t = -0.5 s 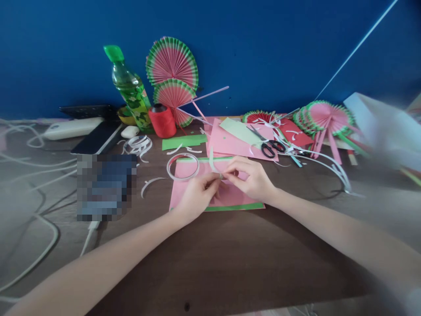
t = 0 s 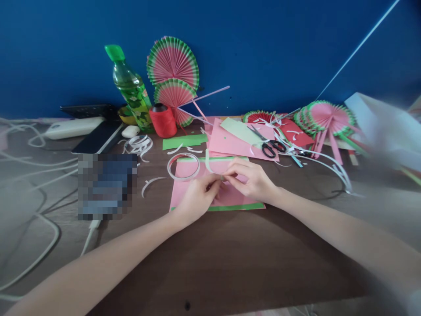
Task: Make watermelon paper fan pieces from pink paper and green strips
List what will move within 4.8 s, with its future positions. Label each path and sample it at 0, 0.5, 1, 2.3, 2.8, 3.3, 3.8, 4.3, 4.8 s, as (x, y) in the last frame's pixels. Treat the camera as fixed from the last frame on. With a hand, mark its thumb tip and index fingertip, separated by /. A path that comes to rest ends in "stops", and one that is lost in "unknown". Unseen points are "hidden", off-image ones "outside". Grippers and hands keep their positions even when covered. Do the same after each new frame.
light green paper strip: (209, 166) (225, 165) (215, 162) (230, 163) stops
white tape backing strip: hidden (236, 151) (275, 129) hidden hidden hidden hidden hidden hidden
left hand: (220, 182)/(227, 187) (219, 180)/(226, 181) (214, 171)/(220, 172) (228, 181)/(227, 168) (227, 180)/(223, 186) (223, 174)/(225, 182) (209, 169)/(212, 169) (219, 176)/(219, 183) (219, 177)/(218, 185)
right hand: (227, 177)/(226, 181) (242, 150)/(240, 154) (278, 132)/(278, 130) (227, 162)/(231, 172) (224, 167)/(233, 178) (223, 169)/(230, 174) (229, 164)/(234, 171) (223, 172)/(227, 179) (223, 174)/(225, 182)

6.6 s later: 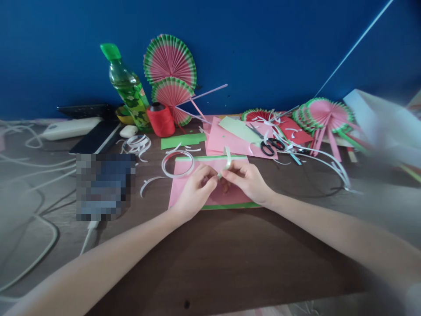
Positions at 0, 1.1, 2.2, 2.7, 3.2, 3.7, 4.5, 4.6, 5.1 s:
light green paper strip: (228, 163) (234, 153) (236, 152) (232, 161) (225, 190) (223, 200) (219, 201) stops
left hand: (216, 177)/(214, 186) (196, 161)/(195, 164) (191, 143)/(197, 150) (201, 174)/(200, 172) (183, 185)/(191, 182) (185, 182)/(189, 177) (183, 202)/(182, 203) stops
right hand: (220, 174)/(224, 180) (245, 145)/(246, 152) (231, 170)/(230, 165) (233, 178)/(231, 174) (247, 185)/(236, 181) (234, 204)/(230, 200) (247, 204)/(248, 203) stops

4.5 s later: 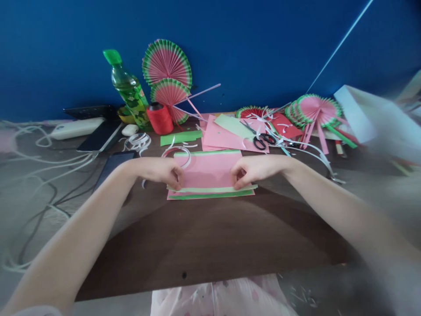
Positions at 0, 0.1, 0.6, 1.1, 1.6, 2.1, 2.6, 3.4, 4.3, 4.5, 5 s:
light green paper strip: (212, 190) (212, 191) (211, 191) (211, 191) (211, 191) (211, 191) (211, 191) (211, 191) (215, 191) (216, 191) (224, 191)
left hand: (179, 190)/(179, 191) (180, 191)/(178, 192) (181, 192)/(178, 194) (181, 192)/(178, 194) (180, 193)/(177, 193) (181, 193)/(176, 191) (178, 192)/(173, 190) (172, 191)/(168, 192) (215, 187)/(222, 172) (215, 190)/(222, 170) (217, 194)/(228, 191)

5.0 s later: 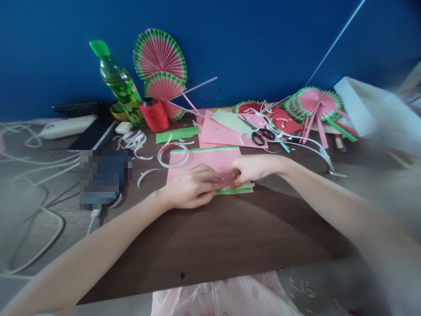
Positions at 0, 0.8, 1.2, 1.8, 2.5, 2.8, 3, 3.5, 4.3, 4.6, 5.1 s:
light green paper strip: (222, 189) (229, 188) (230, 188) (230, 187) (230, 188) (230, 188) (230, 188) (230, 188) (190, 192) stops
left hand: (215, 192)/(226, 189) (216, 198)/(226, 192) (216, 198)/(227, 192) (216, 197)/(227, 191) (215, 197)/(227, 191) (215, 197)/(227, 191) (215, 197)/(227, 191) (215, 197)/(226, 191) (239, 209)/(249, 190) (242, 211)/(251, 189) (243, 214)/(250, 189)
right hand: (232, 189)/(238, 187) (241, 185)/(250, 185) (239, 186)/(249, 183) (244, 187)/(252, 185) (247, 185)/(252, 186) (248, 185)/(252, 186) (249, 185)/(254, 185) stops

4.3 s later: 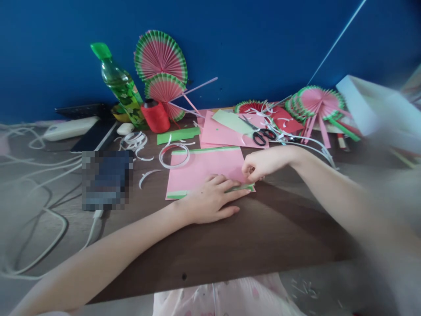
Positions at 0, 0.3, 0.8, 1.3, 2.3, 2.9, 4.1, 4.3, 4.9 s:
light green paper strip: (191, 192) (192, 191) (193, 192) (191, 191) (213, 191) (213, 191) (221, 200) (227, 210) (231, 193)
pink paper sheet with green edges: (209, 171) (209, 171) (209, 171) (209, 171) (209, 171) (209, 171) (211, 183) (211, 192) (205, 181)
left hand: (240, 210)/(251, 190) (244, 211)/(252, 189) (244, 214)/(251, 190) (245, 215)/(248, 188) (202, 212)/(208, 183) (197, 202)/(198, 178) (189, 179)/(193, 169) (187, 197)/(185, 181) (179, 150)/(177, 129)
right hand: (252, 183)/(257, 183) (253, 182)/(257, 184) (251, 184)/(257, 184) (253, 186)/(256, 177) (231, 167)/(232, 169) (211, 192)/(199, 172) (226, 171)/(217, 159) (243, 163)/(240, 161) (240, 148)/(237, 148)

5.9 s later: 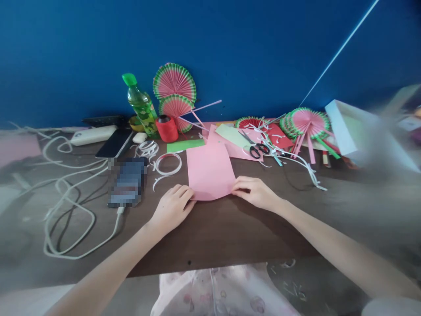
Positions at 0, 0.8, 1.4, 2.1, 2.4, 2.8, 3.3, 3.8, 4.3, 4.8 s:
left hand: (193, 199)/(192, 201) (197, 190)/(194, 193) (199, 192)/(194, 195) (199, 192)/(193, 195) (198, 192)/(191, 192) (196, 192)/(208, 190) (191, 194)/(214, 195) (194, 192)/(211, 196) (195, 193)/(208, 197) (196, 191)/(204, 186)
right hand: (232, 192)/(230, 196) (231, 186)/(236, 187) (230, 187)/(238, 189) (231, 188)/(237, 188) (230, 188)/(235, 187) (232, 187)/(220, 185) (237, 187)/(216, 195) (234, 188)/(219, 195) (233, 189)/(222, 194) (235, 187)/(226, 193)

